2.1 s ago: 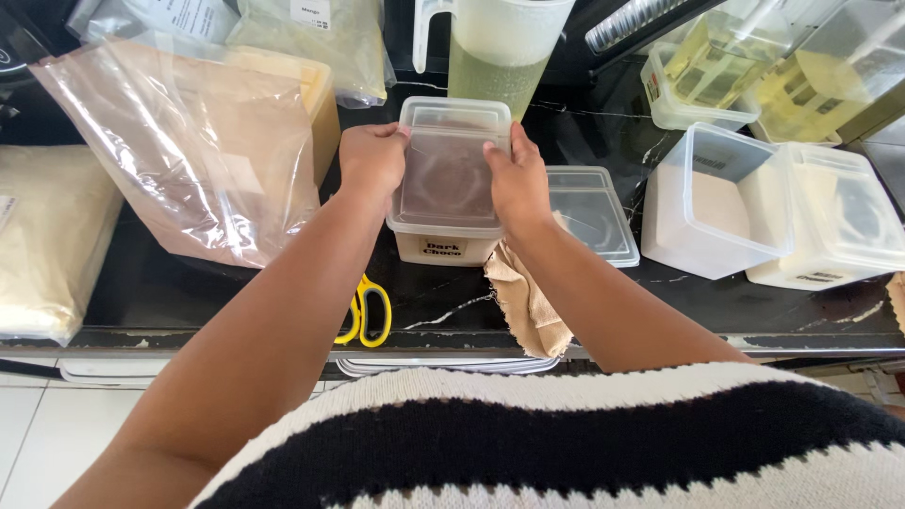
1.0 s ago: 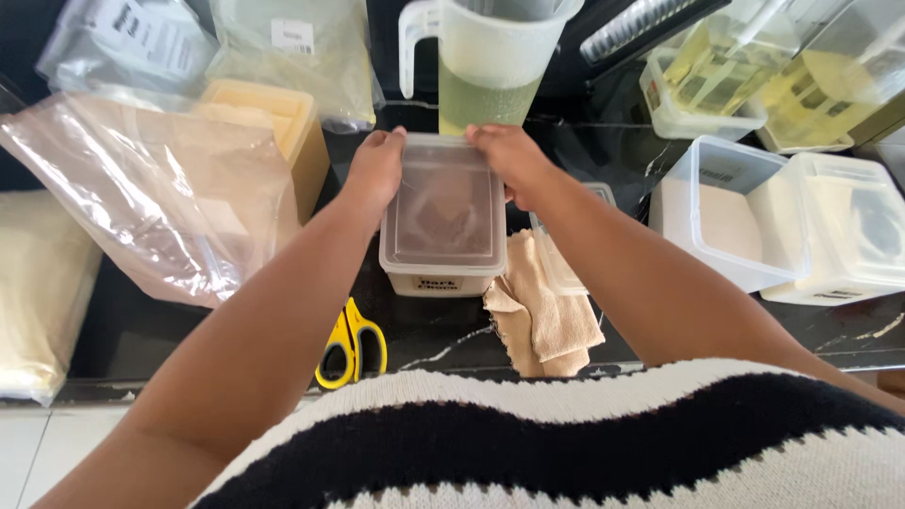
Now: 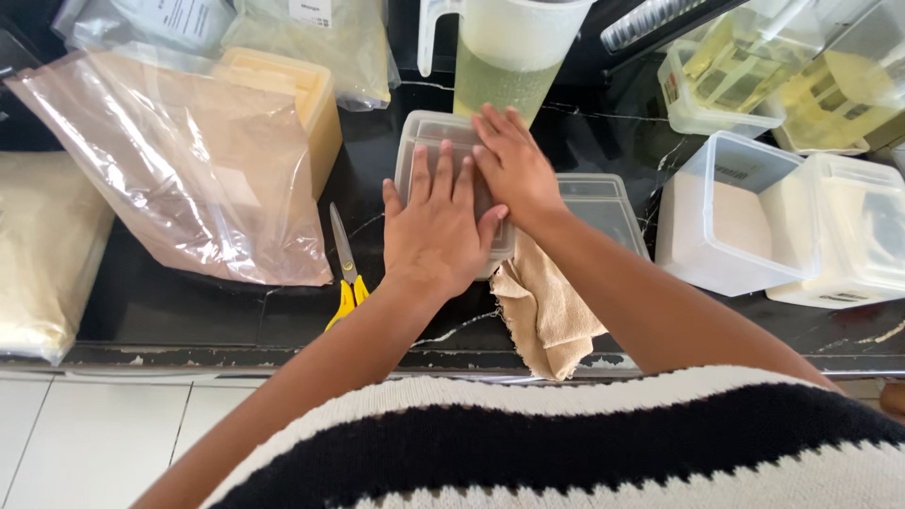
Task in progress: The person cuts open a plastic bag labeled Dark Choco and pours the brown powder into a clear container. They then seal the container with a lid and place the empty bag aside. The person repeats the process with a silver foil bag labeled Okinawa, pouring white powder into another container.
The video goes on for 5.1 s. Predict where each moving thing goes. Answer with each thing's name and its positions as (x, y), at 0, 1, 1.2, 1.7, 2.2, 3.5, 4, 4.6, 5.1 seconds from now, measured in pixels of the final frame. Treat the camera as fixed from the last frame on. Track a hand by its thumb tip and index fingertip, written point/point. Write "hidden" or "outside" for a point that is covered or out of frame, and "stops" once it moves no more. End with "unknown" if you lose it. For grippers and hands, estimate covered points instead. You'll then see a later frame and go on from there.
clear container labeled Dark Choco: (452, 219) (446, 220) (449, 219) (444, 227) (457, 212) (163, 103) stops
clear lid of the Dark Choco container: (452, 184) (452, 194) (454, 196) (439, 186) (453, 165) (162, 53) stops
plastic bag labeled Dark Choco: (191, 167) (191, 167) (191, 167) (191, 167) (191, 167) (121, 198) (149, 184) (176, 186) (324, 188)
beige cloth: (544, 311) (544, 311) (544, 311) (552, 295) (530, 312) (518, 292) (544, 265) (451, 338) (423, 466)
left hand: (502, 207)/(465, 152) (482, 288)/(389, 212) (481, 286)/(392, 205) (462, 270)/(374, 195) (465, 259)/(374, 177) (235, 257)/(166, 239) (70, 180)/(48, 170) (40, 245)/(41, 233) (178, 248)/(167, 237)
right hand: (482, 144)/(479, 116) (419, 218)/(430, 145) (440, 209)/(444, 151) (543, 285)/(525, 279) (546, 227)/(536, 221) (516, 322)/(505, 301) (591, 233)/(569, 224) (404, 299)/(403, 269) (400, 239)/(400, 201)

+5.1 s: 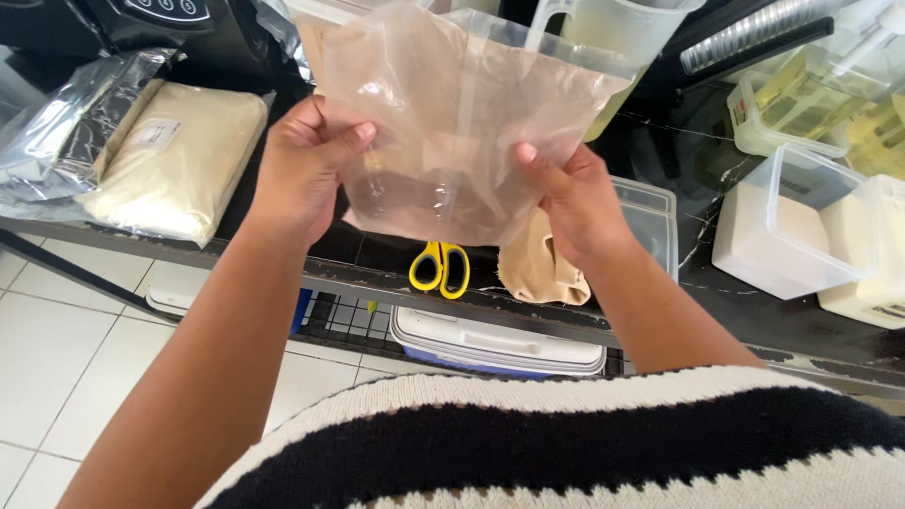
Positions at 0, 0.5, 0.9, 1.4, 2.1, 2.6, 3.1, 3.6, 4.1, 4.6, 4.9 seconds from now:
plastic bag labeled Dark Choco: (452, 127) (466, 173) (467, 154) (478, 136) (490, 128) (464, 137) (410, 152) (450, 173) stops
left hand: (369, 130)/(364, 120) (381, 146)/(397, 139) (378, 114)/(386, 114) (470, 84)/(461, 82) (444, 233)/(442, 271) (486, 259)/(506, 245) (304, 205)/(310, 209) (354, 123)/(361, 134) (350, 126)/(342, 106) (374, 166)/(367, 124) (382, 148)/(325, 41)
right hand: (524, 156)/(520, 136) (571, 116)/(564, 110) (587, 56)/(587, 59) (467, 205)/(498, 158) (574, 72)/(531, 86) (614, 40)/(551, 69) (526, 86)/(482, 112) (557, 125)/(547, 133) (562, 143)/(566, 124) (547, 166)/(542, 131) (571, 147)/(569, 115)

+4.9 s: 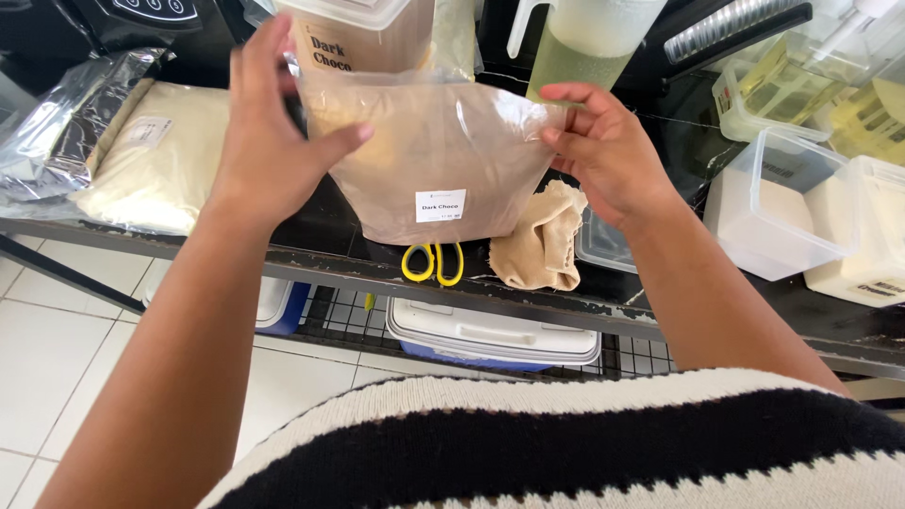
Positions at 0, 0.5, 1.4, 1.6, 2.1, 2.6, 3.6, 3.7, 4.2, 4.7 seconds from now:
plastic bag labeled Dark Choco: (431, 158) (432, 163) (448, 203) (443, 210) (440, 212) (436, 210) (393, 125) (367, 109) (65, 14) (9, 30)
left hand: (363, 132)/(303, 28) (373, 135)/(356, 71) (350, 161)/(328, 139) (354, 175)/(328, 145) (410, 196)/(394, 154) (413, 212)/(404, 186) (301, 88)/(314, 91) (254, 60)/(270, 77) outside outside
right hand: (548, 131)/(545, 100) (530, 168)/(533, 133) (531, 162)/(532, 162) (525, 171)/(521, 163) (461, 213)/(458, 187) (460, 208)/(468, 186) (424, 84)/(434, 76) (416, 75)/(414, 52) outside outside

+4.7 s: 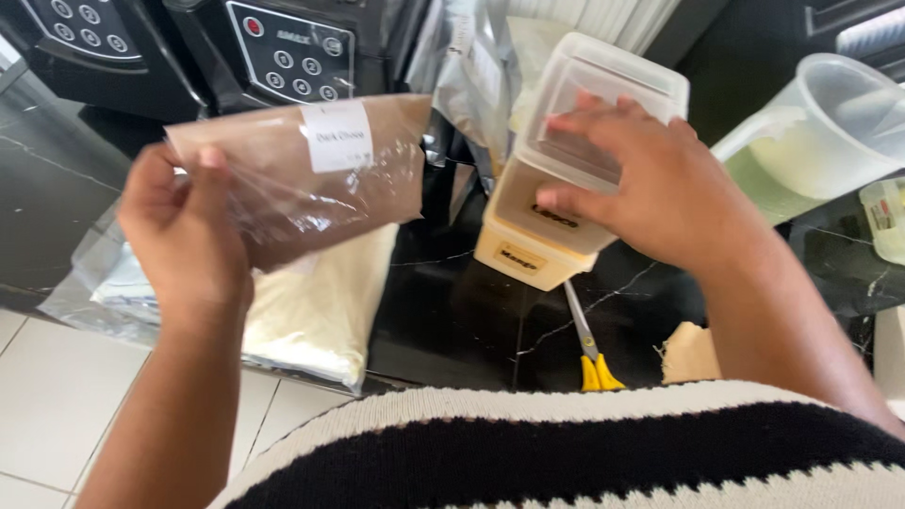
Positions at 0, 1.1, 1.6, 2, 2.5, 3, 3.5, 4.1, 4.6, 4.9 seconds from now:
plastic bag labeled Dark Choco: (311, 177) (123, 90) (185, 113) (221, 108) (225, 102) (231, 89) stops
beige cloth: (690, 353) (690, 353) (690, 353) (690, 353) (690, 353) (690, 353) (690, 353) (690, 353) (724, 378) (709, 365)
silver foil bag labeled Okinawa: (127, 283) (127, 283) (127, 283) (127, 283) (127, 283) (127, 283) (296, 155) (378, 214) (409, 221) (403, 230)
left hand: (209, 150)/(215, 156) (10, 76)/(44, 57) (64, 61)/(91, 60) (118, 50)/(122, 47) (157, 13)/(113, 8) (269, 142)/(216, 110) (294, 203)/(286, 171) (336, 249)/(333, 237) (413, 268)/(427, 226) (578, 378)/(592, 326)
right hand: (536, 192)/(545, 117) (409, 184)/(410, 174) (405, 178)/(404, 171) (396, 154)/(390, 146) (404, 157)/(400, 150) (408, 207)/(445, 178) (408, 236)/(464, 203) (619, 339)/(640, 329) (722, 431)/(746, 392) (792, 419)/(781, 394)

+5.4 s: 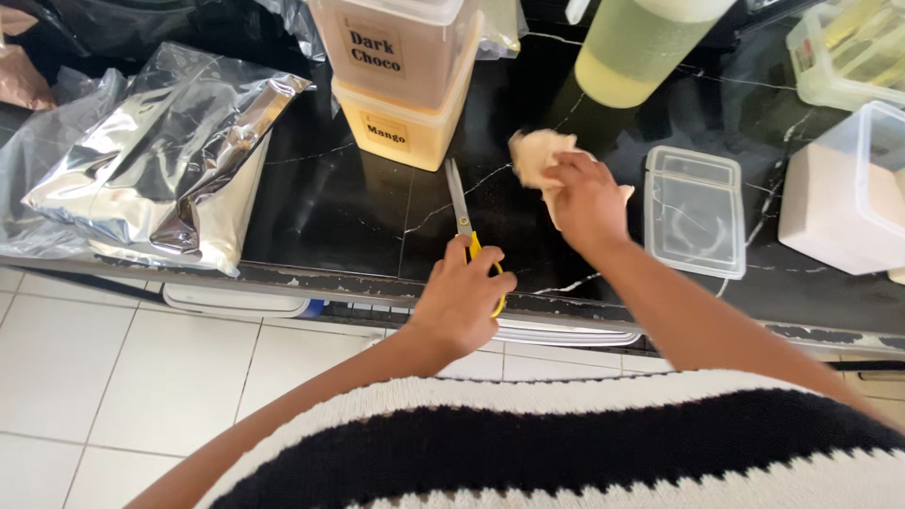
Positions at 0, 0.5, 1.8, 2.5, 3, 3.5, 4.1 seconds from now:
beige cloth: (559, 170) (492, 136) (396, 177) (297, 127) (357, 235) (549, 151) (546, 242)
yellow-handled scissors: (468, 240) (378, 253) (297, 276) (278, 256) (298, 236) (384, 226) (374, 238)
left hand: (491, 321)/(511, 287) (397, 310)/(402, 279) (320, 337)/(309, 307) (300, 301)/(285, 273) (332, 283)/(314, 262) (431, 295)/(418, 274) (500, 296)/(503, 247)
right hand: (569, 186)/(556, 165) (496, 167)/(472, 144) (431, 189)/(409, 166) (298, 160)/(297, 102) (364, 286)/(327, 265) (539, 185)/(550, 145) (626, 233)/(687, 197)

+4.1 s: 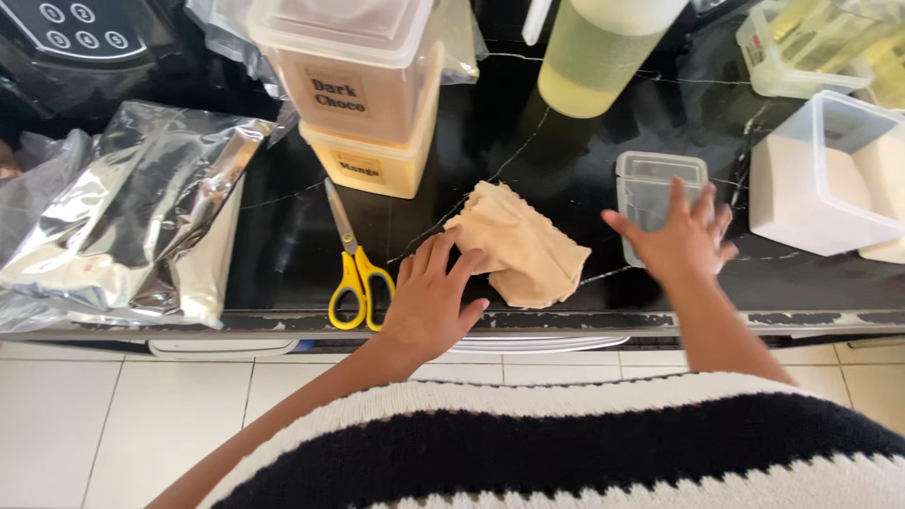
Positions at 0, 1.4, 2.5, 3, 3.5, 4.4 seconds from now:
beige cloth: (519, 246) (495, 230) (664, 161) (870, 282) (864, 243) (650, 171)
clear open container with pale powder: (827, 175) (827, 175) (827, 175) (827, 175) (794, 144) (533, 183)
left hand: (481, 304)/(477, 255) (406, 261)/(393, 214) (548, 305)/(548, 264) (653, 266)/(652, 227) (773, 207)/(802, 144) (532, 240)/(515, 227)
right hand: (597, 227)/(652, 186) (501, 276)/(496, 222) (648, 180)/(668, 163) (882, 277)/outside (867, 222)/(857, 182) (646, 202)/(631, 163)

